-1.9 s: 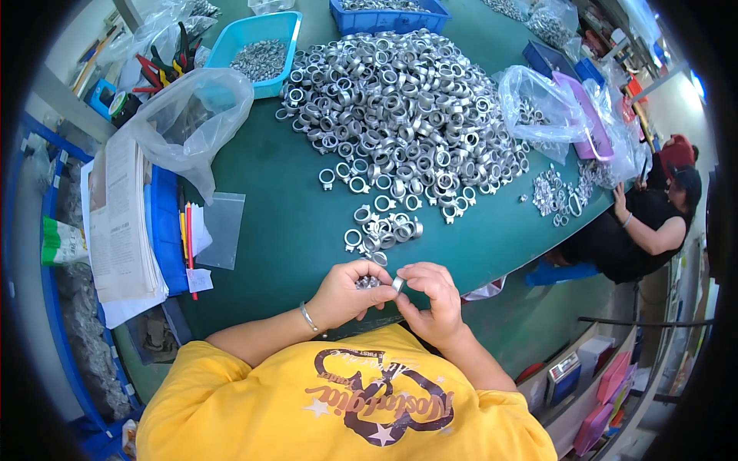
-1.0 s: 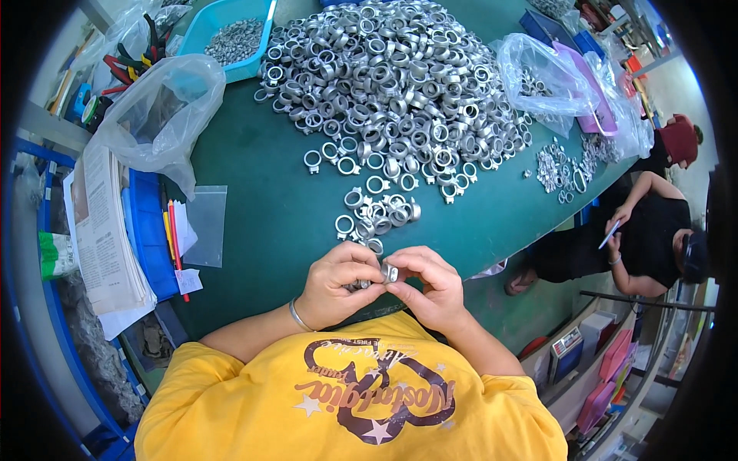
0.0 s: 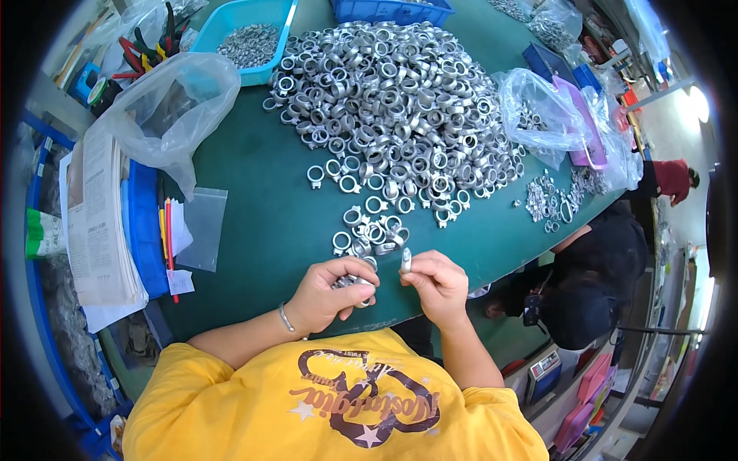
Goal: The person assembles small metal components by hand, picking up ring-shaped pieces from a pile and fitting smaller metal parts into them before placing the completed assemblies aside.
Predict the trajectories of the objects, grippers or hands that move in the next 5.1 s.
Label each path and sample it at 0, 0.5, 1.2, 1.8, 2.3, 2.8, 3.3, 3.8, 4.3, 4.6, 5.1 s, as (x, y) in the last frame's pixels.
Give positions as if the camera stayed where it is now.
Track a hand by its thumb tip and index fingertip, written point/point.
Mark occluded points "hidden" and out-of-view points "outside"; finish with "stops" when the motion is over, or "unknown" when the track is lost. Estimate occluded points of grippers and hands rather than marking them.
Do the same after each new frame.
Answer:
bunch of metal rings: (353, 286) (349, 294) (346, 291) (406, 283) (411, 267) (412, 283) (400, 293) (402, 296) (399, 273) stops
silver metal ring: hidden (385, 287) (395, 281) (428, 284) (452, 285) (445, 283) (419, 280) (422, 288) (423, 278) stops
left hand: (370, 290)/(372, 282) (375, 298)/(375, 288) (372, 294)/(367, 284) (425, 278)/(428, 270) (426, 260)/(423, 255) (433, 285)/(432, 277) (419, 270)/(423, 273) (420, 279)/(426, 275) (415, 270)/(418, 262) stops
right hand: (405, 272)/(405, 268) (387, 295)/(386, 288) (405, 291)/(418, 269) (442, 281)/(427, 256) (473, 287)/(458, 246) (468, 286)/(457, 238) (416, 303)/(448, 255) (418, 311)/(433, 275) (411, 295)/(434, 262) (424, 290)/(459, 244) (422, 289)/(457, 241)

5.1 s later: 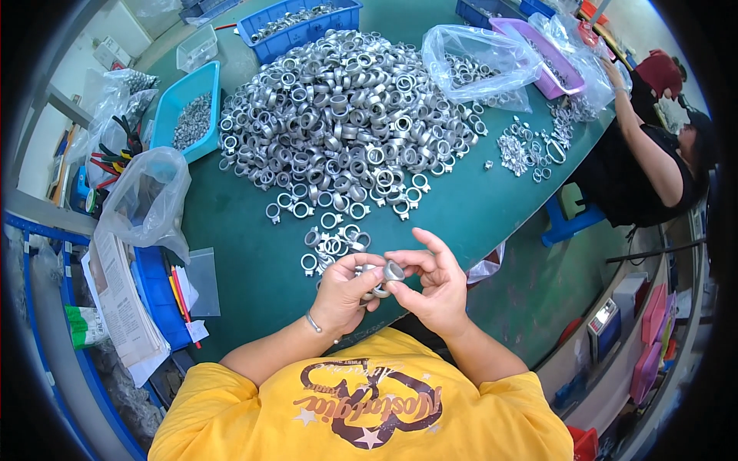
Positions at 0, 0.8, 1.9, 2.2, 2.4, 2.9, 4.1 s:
silver metal ring: (363, 267) (363, 267) (363, 267) (363, 267) (363, 267) (371, 279) (359, 300)
left hand: (379, 267)/(382, 263) (377, 264)/(377, 257) (300, 269)/(302, 270) (289, 268)/(287, 265) (298, 268)/(298, 260) (345, 280)/(341, 269) (367, 303)/(355, 291)
right hand: (389, 288)/(415, 230) (406, 271)/(416, 231) (436, 273)/(436, 265) (446, 280)/(447, 270) (501, 247)/(504, 247) (379, 274)/(377, 266) (373, 302)/(370, 291)

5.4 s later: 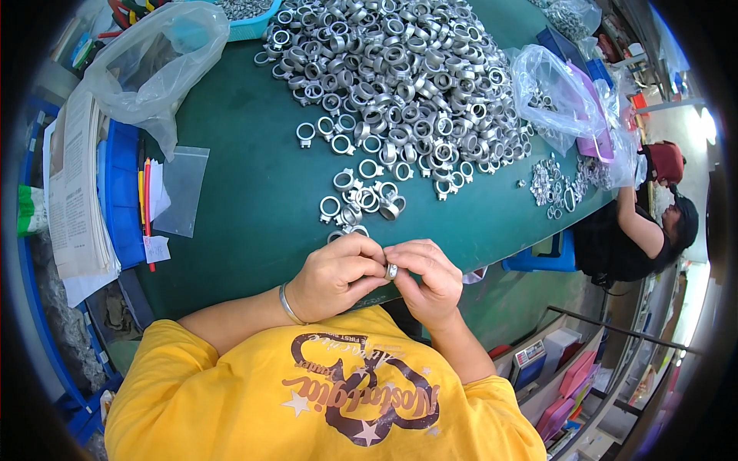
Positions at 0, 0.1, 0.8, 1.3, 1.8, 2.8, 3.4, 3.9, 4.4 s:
silver metal ring: (391, 271) (391, 272) (390, 272) (551, 130) hidden hidden hidden hidden hidden
silver metal ring: (390, 211) (390, 211) (390, 211) (390, 211) (385, 201) (379, 251) (389, 246) (388, 253) (377, 238)
left hand: (383, 278)/(384, 272) (383, 278)/(384, 272) (381, 280)/(382, 273) (370, 259)/(363, 256) (351, 240)/(348, 230) (373, 253)/(372, 237) (366, 248)/(366, 241) (374, 259)/(374, 246) (366, 239)/(368, 218)
right hand: (393, 263)/(393, 255) (393, 263)/(392, 257) (389, 264)/(389, 258) (544, 142)/(544, 132) (388, 215)/(396, 206) (390, 254)/(386, 246) (392, 246)/(385, 231) (397, 259)/(393, 235) (410, 227)/(415, 206)

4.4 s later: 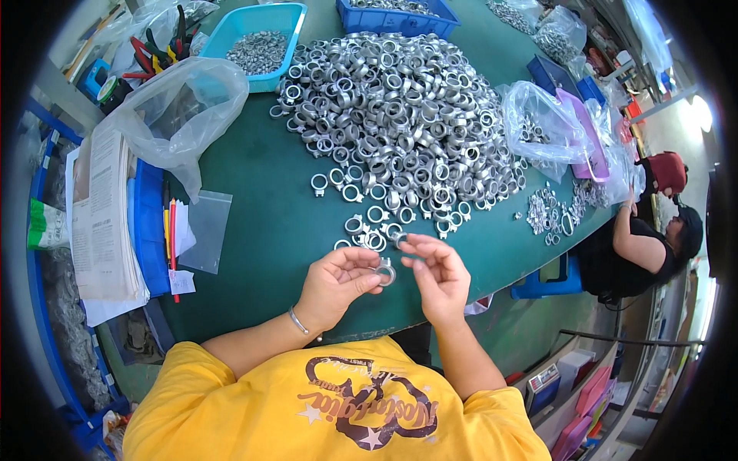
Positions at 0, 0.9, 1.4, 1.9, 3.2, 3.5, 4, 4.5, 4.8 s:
silver metal ring: (384, 274) (361, 282) (356, 278) (356, 278) (351, 278) (350, 273) (354, 285) (349, 276) (346, 282)
silver metal ring: (402, 241) (394, 277) (395, 273) (377, 280) hidden hidden hidden hidden hidden
silver metal ring: (393, 232) (393, 232) (393, 232) (393, 232) (389, 272) (392, 270) hidden hidden hidden
silver metal ring: (406, 216) (406, 216) (406, 216) (406, 216) (406, 216) (406, 216) (406, 216) (385, 267) (386, 269)
left hand: (374, 276)/(376, 257) (388, 291)/(387, 280) (383, 285)/(378, 278) (377, 276)/(383, 268) (381, 279)/(379, 279) (376, 276)/(377, 272) (360, 261)/(370, 271) (378, 277)/(380, 270) (379, 285)/(380, 278)
right hand: (414, 264)/(417, 245) (400, 270)/(400, 260) (403, 281)/(400, 261) (394, 282)/(396, 271) (390, 282)/(391, 276) (394, 279)/(397, 275) (407, 234)/(413, 229) (388, 275)/(391, 270) (397, 271)/(394, 253)

